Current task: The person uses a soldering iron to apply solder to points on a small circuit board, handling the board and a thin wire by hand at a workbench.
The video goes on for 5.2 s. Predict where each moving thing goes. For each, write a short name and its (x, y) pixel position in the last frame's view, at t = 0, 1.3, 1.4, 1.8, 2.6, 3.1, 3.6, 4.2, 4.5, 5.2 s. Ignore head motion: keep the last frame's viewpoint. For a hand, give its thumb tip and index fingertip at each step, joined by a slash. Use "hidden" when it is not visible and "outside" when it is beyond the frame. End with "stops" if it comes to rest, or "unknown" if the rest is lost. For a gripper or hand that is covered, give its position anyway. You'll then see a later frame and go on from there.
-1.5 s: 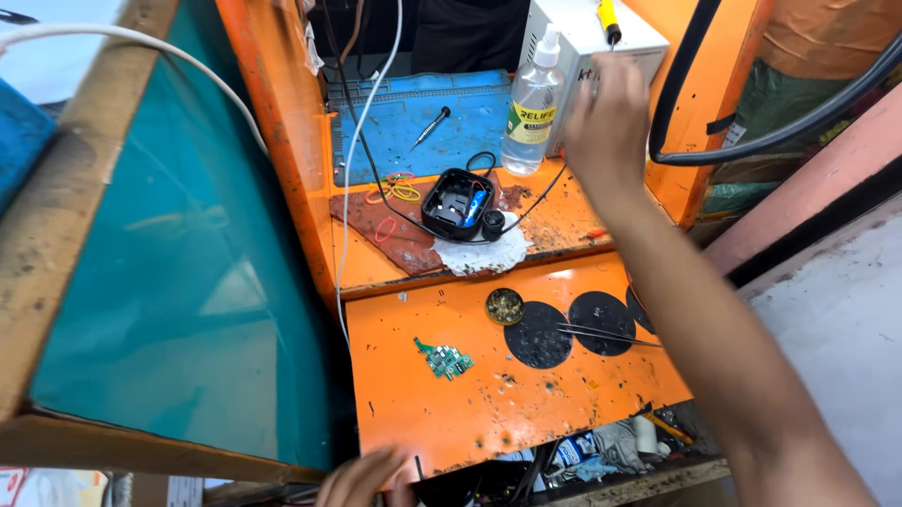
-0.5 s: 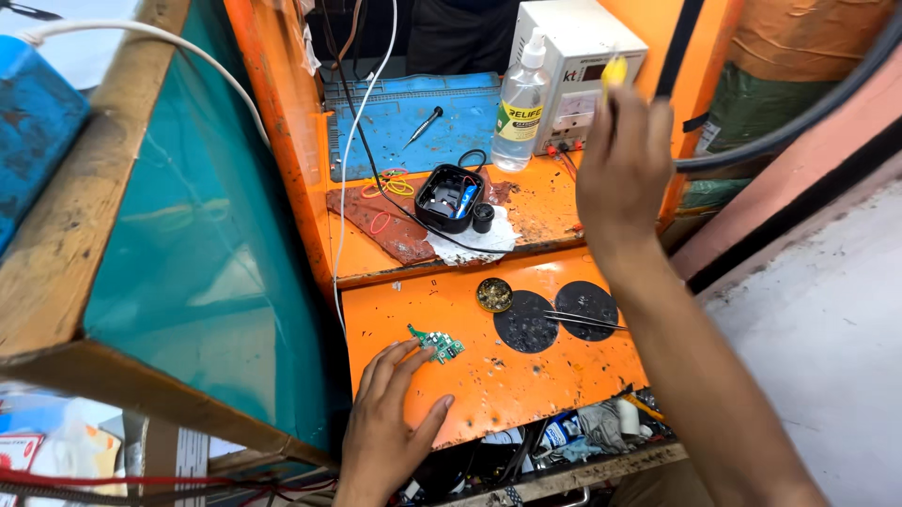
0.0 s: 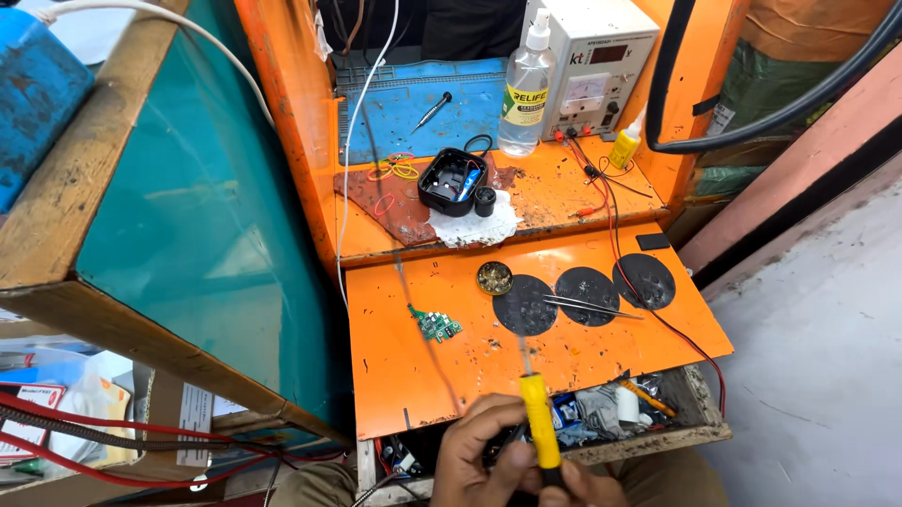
yellow-handled soldering iron: (536, 401) (562, 264) (567, 261) (543, 261) (536, 258) (588, 257) (595, 272) (488, 378) (485, 370) (481, 369)
small black cylindrical container: (485, 201) (485, 201) (487, 221) (490, 239) (492, 241) (480, 223) (469, 222) stops
left hand: (523, 445)/(532, 414) (495, 227)/(477, 194) (489, 231)/(482, 203) (480, 241)/(497, 222) (482, 242)/(500, 222) (489, 231)/(481, 207) (497, 289)/(488, 262) (428, 355)/(408, 309) (428, 344)/(413, 311) (431, 343)/(415, 316)
right hand: (584, 460)/(544, 447) (562, 276)/(579, 267) (564, 279)/(583, 271) (538, 272)/(556, 266) (530, 270)/(545, 264) (611, 250)/(605, 266) (624, 263)/(611, 270) (490, 395)/(508, 385) (486, 388)/(502, 382) (483, 395)/(499, 384)

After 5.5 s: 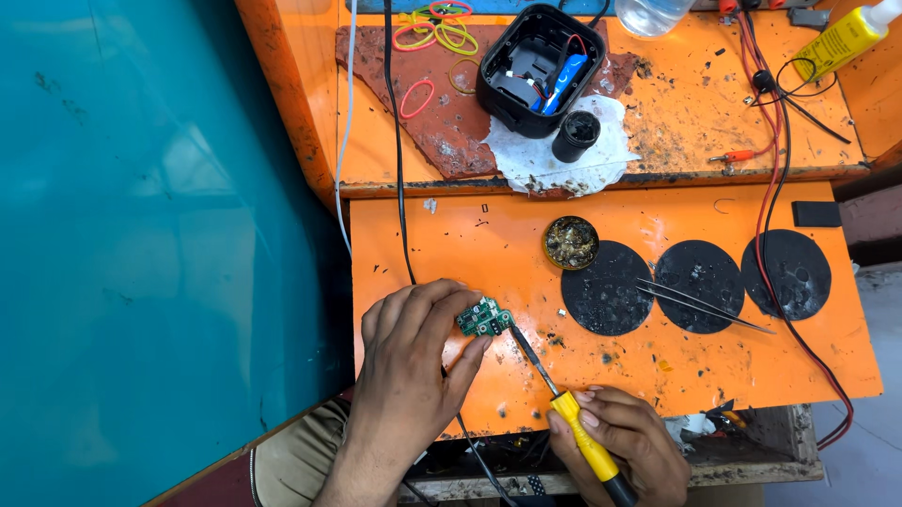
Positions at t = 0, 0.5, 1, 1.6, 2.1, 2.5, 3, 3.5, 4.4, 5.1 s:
yellow-handled soldering iron: (569, 410) (564, 413) (570, 414) (570, 413) (569, 415) (572, 413) (567, 415) (564, 417) (594, 348) (602, 356)
right hand: (551, 419)/(579, 418) (548, 418)/(577, 418) (553, 419)/(582, 419) (551, 420)/(580, 420) (552, 420)/(582, 421) (556, 424)/(583, 421) (553, 424)/(583, 420) (550, 427)/(580, 421) (575, 351)/(601, 343) (584, 369)/(612, 371)

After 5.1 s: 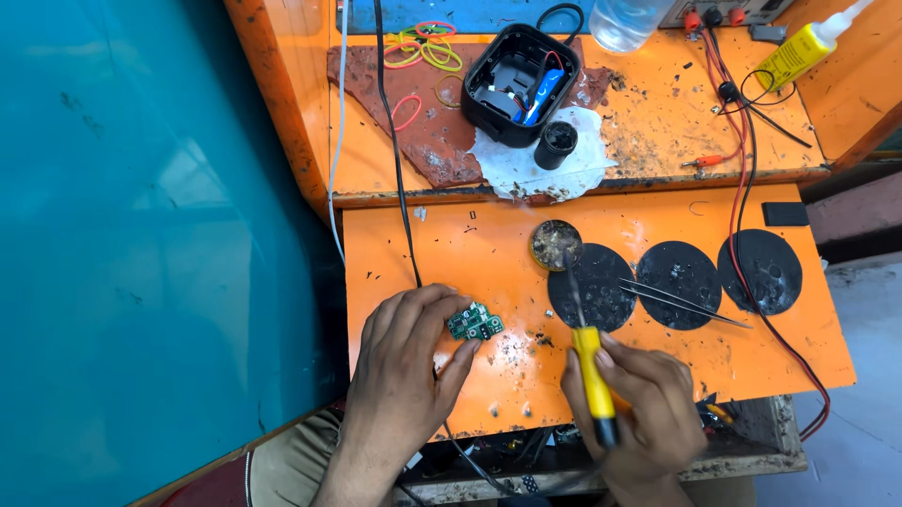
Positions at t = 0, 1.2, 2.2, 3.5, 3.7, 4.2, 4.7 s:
yellow-handled soldering iron: (588, 346) (548, 413) (549, 418) (556, 414) (561, 417) (587, 371) (641, 396)
right hand: (571, 360)/(597, 360) (538, 416)/(567, 420) (537, 424)/(569, 428) (539, 421)/(573, 424) (546, 424)/(580, 424) (565, 381)/(594, 379) (609, 396)/(650, 403)

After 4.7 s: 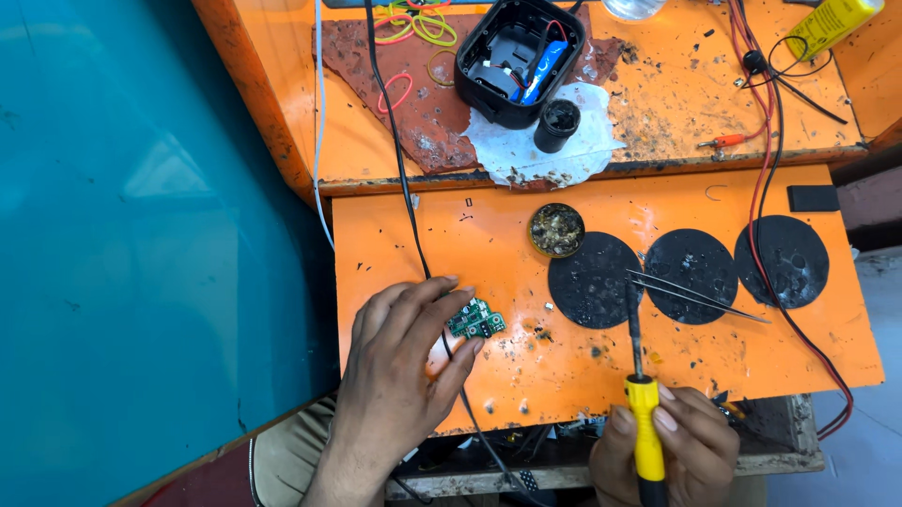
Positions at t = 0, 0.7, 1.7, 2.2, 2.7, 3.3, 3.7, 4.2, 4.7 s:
yellow-handled soldering iron: (643, 399) (645, 379) (626, 414) (655, 428) (651, 423) (617, 417) stops
small green circuit board: (475, 320) hidden (494, 305) (487, 309) stops
left hand: (473, 349)/(460, 291) (543, 330)/(532, 324) (538, 340)/(539, 316) (544, 341)/(533, 329) (539, 345)/(528, 317) (525, 345)/(530, 329) stops
right hand: (609, 397)/(652, 406) (626, 389)/(654, 371) (627, 420)/(652, 411) (686, 437)/(687, 431) (670, 430)/(684, 430) (615, 428)/(634, 418) stops

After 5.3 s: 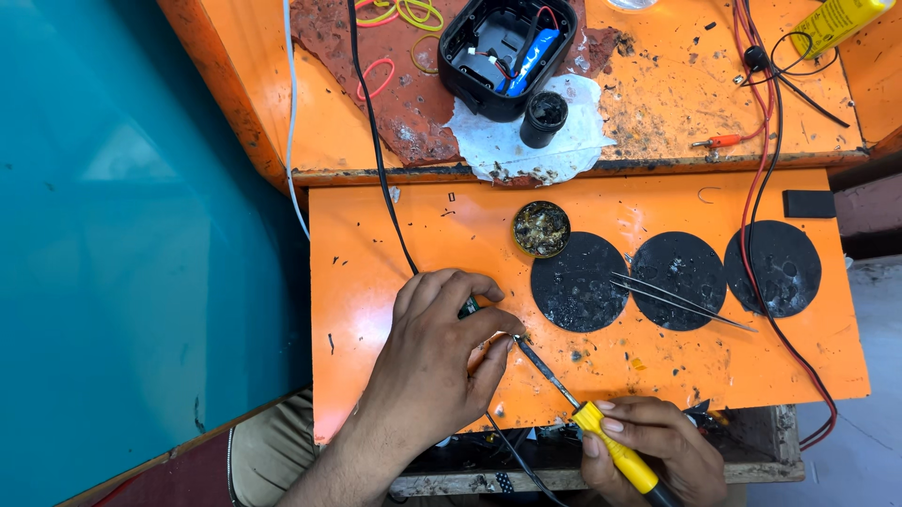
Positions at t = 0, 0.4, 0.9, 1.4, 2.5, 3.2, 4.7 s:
yellow-handled soldering iron: (592, 421) (606, 427) (596, 293) (585, 295) (595, 418) (594, 420) (602, 428)
metal tweezers: (679, 300) (679, 300) (679, 300) (679, 300) (679, 300) (679, 300) (744, 315)
left hand: (505, 348)/(511, 334) (505, 346)/(510, 334) (502, 348)/(510, 337) (503, 350)/(514, 334) (502, 352)/(505, 338) (502, 350)/(505, 336) (689, 280)/(693, 275)
right hand: (589, 433)/(609, 424) (598, 436)/(623, 428) (592, 307)/(612, 294) (583, 313)/(601, 300) (591, 428)/(610, 422) (588, 432)/(603, 431) (597, 443)/(619, 437)

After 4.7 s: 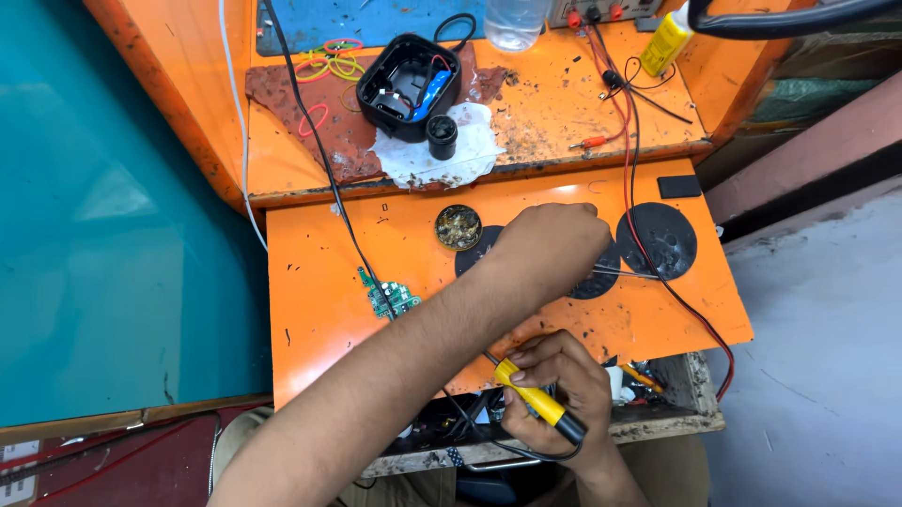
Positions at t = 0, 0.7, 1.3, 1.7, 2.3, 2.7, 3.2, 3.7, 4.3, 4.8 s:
metal tweezers: (620, 272) (396, 255) (394, 262) (392, 266) (385, 269) stops
tiny metal component: hidden (441, 311) (430, 309) (432, 307) (427, 308) stops
left hand: (578, 251)/(581, 247) (419, 273)/(419, 261) (416, 283)/(406, 274) (416, 285)/(403, 279) (416, 286)/(396, 283) stops

